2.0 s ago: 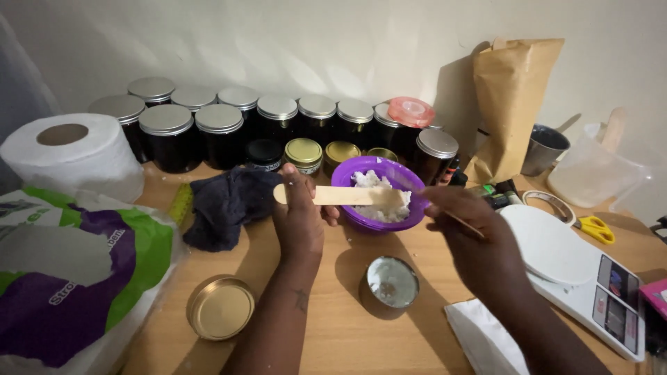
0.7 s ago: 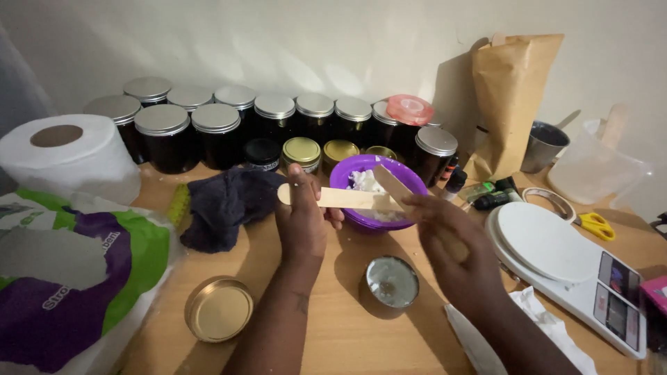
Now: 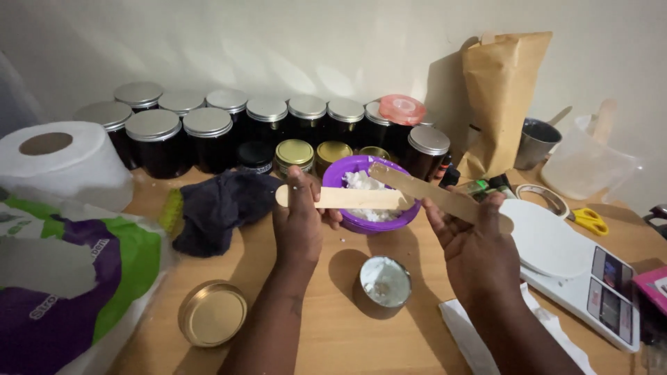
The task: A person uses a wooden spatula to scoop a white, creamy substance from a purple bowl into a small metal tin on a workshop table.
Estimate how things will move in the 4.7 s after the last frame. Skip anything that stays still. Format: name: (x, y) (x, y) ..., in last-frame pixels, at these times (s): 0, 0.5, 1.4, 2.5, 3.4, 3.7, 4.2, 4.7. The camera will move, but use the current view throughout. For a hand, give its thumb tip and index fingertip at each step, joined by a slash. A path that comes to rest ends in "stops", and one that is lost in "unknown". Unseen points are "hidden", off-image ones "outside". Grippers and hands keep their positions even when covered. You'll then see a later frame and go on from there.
wooden spatula with rounded ends: (345, 198) (328, 172) (325, 185) (331, 191) (332, 184) (337, 187) (346, 195) (352, 203)
wooden spatula with flat tip: (438, 197) (458, 208) (407, 214) (429, 223) (404, 226) (430, 208) (472, 198) (465, 208)
left hand: (290, 170)/(317, 202) (300, 169)/(302, 155) (264, 169)/(282, 207) (254, 179)/(271, 217) (230, 186)/(274, 206) (237, 186)/(277, 209) (263, 173)/(297, 210) (330, 180)/(327, 220)
right hand: (492, 194)/(454, 195) (497, 207)/(467, 200) (441, 251)/(422, 227) (432, 245)/(419, 223) (429, 265)/(410, 239) (452, 233)/(437, 220) (495, 214)/(490, 195) (485, 202)/(473, 206)

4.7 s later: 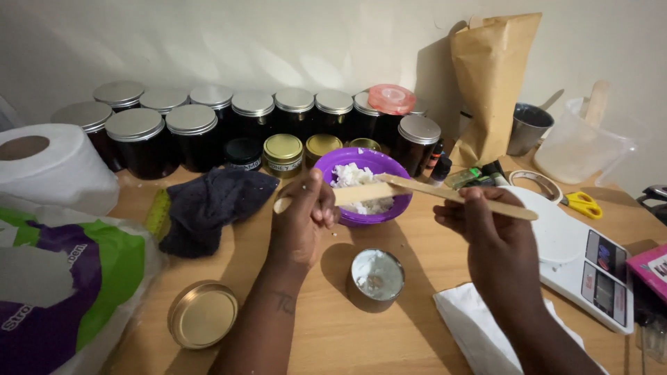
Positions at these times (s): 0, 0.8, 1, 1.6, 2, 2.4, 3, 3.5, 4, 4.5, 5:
wooden spatula with rounded ends: (342, 196) (325, 189) stops
wooden spatula with flat tip: (454, 196) (480, 222) (471, 220) (491, 224) (463, 241) (439, 234) (401, 259) (416, 247) (426, 252) (385, 271) (425, 249)
small metal tin: (376, 278) (376, 278) (376, 278) (376, 278) (376, 283) (381, 285) (381, 291) (383, 292) stops
left hand: (316, 173)/(315, 215) (300, 165)/(291, 177) (266, 176)/(255, 183) (319, 202)/(328, 226) (414, 333)/(343, 251) (399, 333)/(371, 247) (392, 334)/(379, 263) (394, 334)/(384, 267) (399, 337)/(386, 273) (393, 338)/(378, 287) (399, 338)/(383, 281)
right hand: (474, 190)/(463, 194) (528, 198)/(512, 199) (517, 198)/(508, 200) (557, 191)/(529, 205) (500, 192)/(464, 214) (487, 166)/(462, 174) (459, 244)/(427, 256) (486, 189)/(452, 214) (507, 174)/(469, 205) (434, 243)/(410, 265) (506, 178)/(467, 205)

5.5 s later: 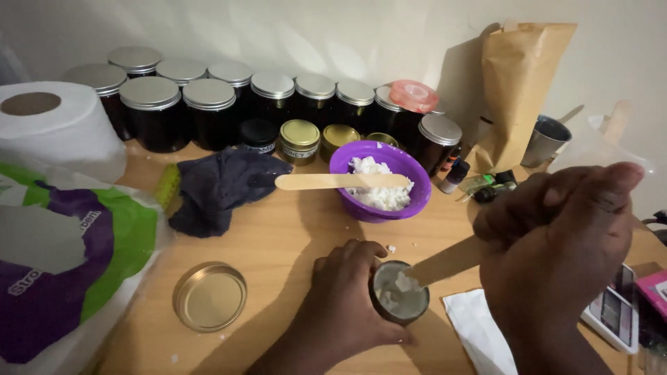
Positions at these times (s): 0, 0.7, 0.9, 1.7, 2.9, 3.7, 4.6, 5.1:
wooden spatula with flat tip: (485, 246) (439, 261) (431, 260) (472, 248) (446, 249) (480, 254) (442, 249) (467, 259)
left hand: (408, 345)/(387, 257) (401, 339)/(397, 263) (400, 338)/(399, 277) (401, 340)/(393, 252) (404, 335)/(397, 260) (413, 358)/(390, 245) (399, 340)/(395, 257) (402, 345)/(393, 262)
right hand: (640, 171)/(558, 205) (536, 228)/(483, 249) (509, 228)/(464, 246) (604, 169)/(538, 205) (548, 191)/(495, 214) (635, 200)/(541, 224) (530, 185)/(494, 214) (614, 212)/(528, 236)

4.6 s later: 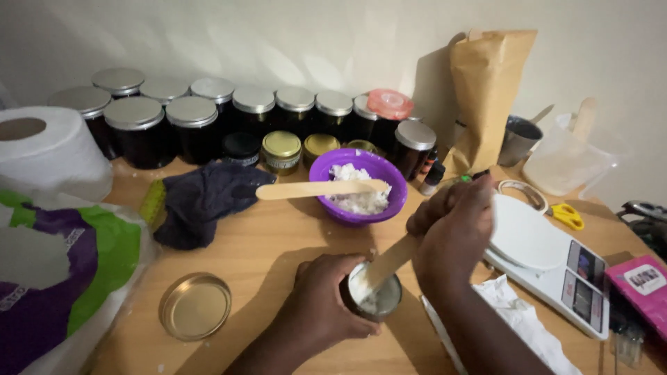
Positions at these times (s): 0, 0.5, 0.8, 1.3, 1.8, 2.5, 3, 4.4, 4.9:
wooden spatula with flat tip: (412, 245) (422, 252) (399, 258) (421, 254) (419, 248) (417, 242) (422, 250) (380, 274) (404, 251)
left hand: (379, 334)/(374, 256) (381, 339)/(371, 261) (377, 337)/(377, 263) (378, 336)/(379, 264) (380, 329)/(374, 287) (382, 334)/(374, 258) (387, 348)/(373, 250) (378, 333)/(377, 278) (381, 329)/(377, 271)
right hand: (487, 182)/(456, 210) (536, 202)/(476, 227) (500, 243)/(453, 260) (516, 184)/(464, 223) (434, 297)/(399, 287) (497, 170)/(460, 206) (541, 189)/(480, 221) (468, 281)/(402, 292) (476, 210)/(434, 230)

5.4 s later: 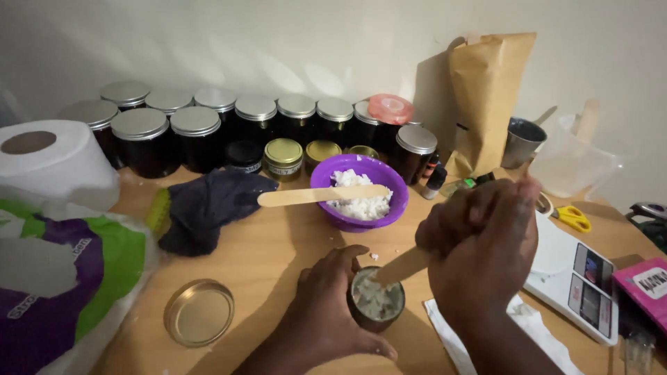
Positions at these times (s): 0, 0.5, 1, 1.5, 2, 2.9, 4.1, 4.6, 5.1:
wooden spatula with flat tip: (427, 254) (413, 257) (397, 261) (420, 255) (372, 275) (418, 250) (418, 259) (361, 283) (406, 261)
left hand: (392, 359)/(369, 255) (377, 341)/(376, 271) (380, 336)/(376, 262) (391, 358)/(371, 260) (375, 344)/(371, 265) (381, 349)/(372, 265) (385, 344)/(376, 270) (375, 343)/(371, 289) (378, 344)/(379, 287)
right hand: (534, 182)/(478, 220) (415, 308)/(386, 297) (462, 221)/(429, 240) (512, 188)/(469, 223) (457, 277)/(418, 291) (505, 180)/(469, 217) (502, 181)/(466, 218) (409, 278)/(388, 286) (431, 183)/(422, 201)

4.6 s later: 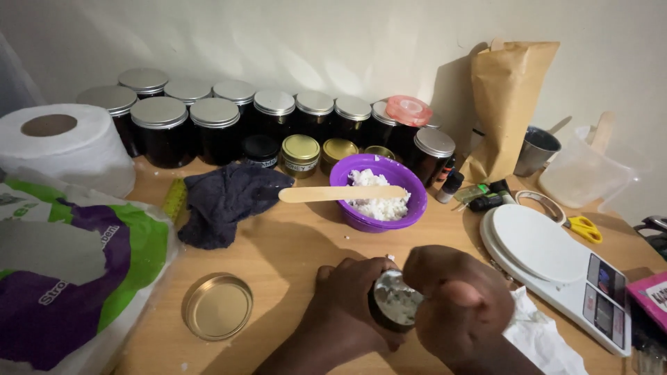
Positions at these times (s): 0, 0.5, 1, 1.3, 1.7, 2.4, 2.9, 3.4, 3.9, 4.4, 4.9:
wooden spatula with flat tip: (404, 283) (432, 263) (502, 208) (480, 193) (410, 209) (464, 209) (484, 218) (494, 215) (483, 217) (474, 227) (459, 236)
small metal tin: (395, 300) (401, 304) (404, 244) (396, 183) (396, 160) (413, 168) (404, 181) (421, 165) (417, 160) (404, 219) (395, 285)
left hand: (398, 345)/(393, 290) (402, 345)/(403, 289) (421, 272)/(410, 212) (390, 206)/(405, 153) (386, 161)/(400, 142) (387, 174)/(421, 163) (377, 182)/(430, 162) (381, 180)/(441, 169) (388, 168)/(435, 166) (411, 226)/(392, 216) (386, 265)/(357, 228)
right hand: (464, 280)/(427, 287) (460, 186)/(450, 204) (537, 179)/(534, 163) (524, 175)/(520, 168) (444, 227)/(436, 220) (481, 194)/(446, 188) (467, 193)/(457, 194) (496, 191)/(465, 195) (492, 194)/(463, 208) (488, 218)/(464, 216) (458, 235)/(451, 226)

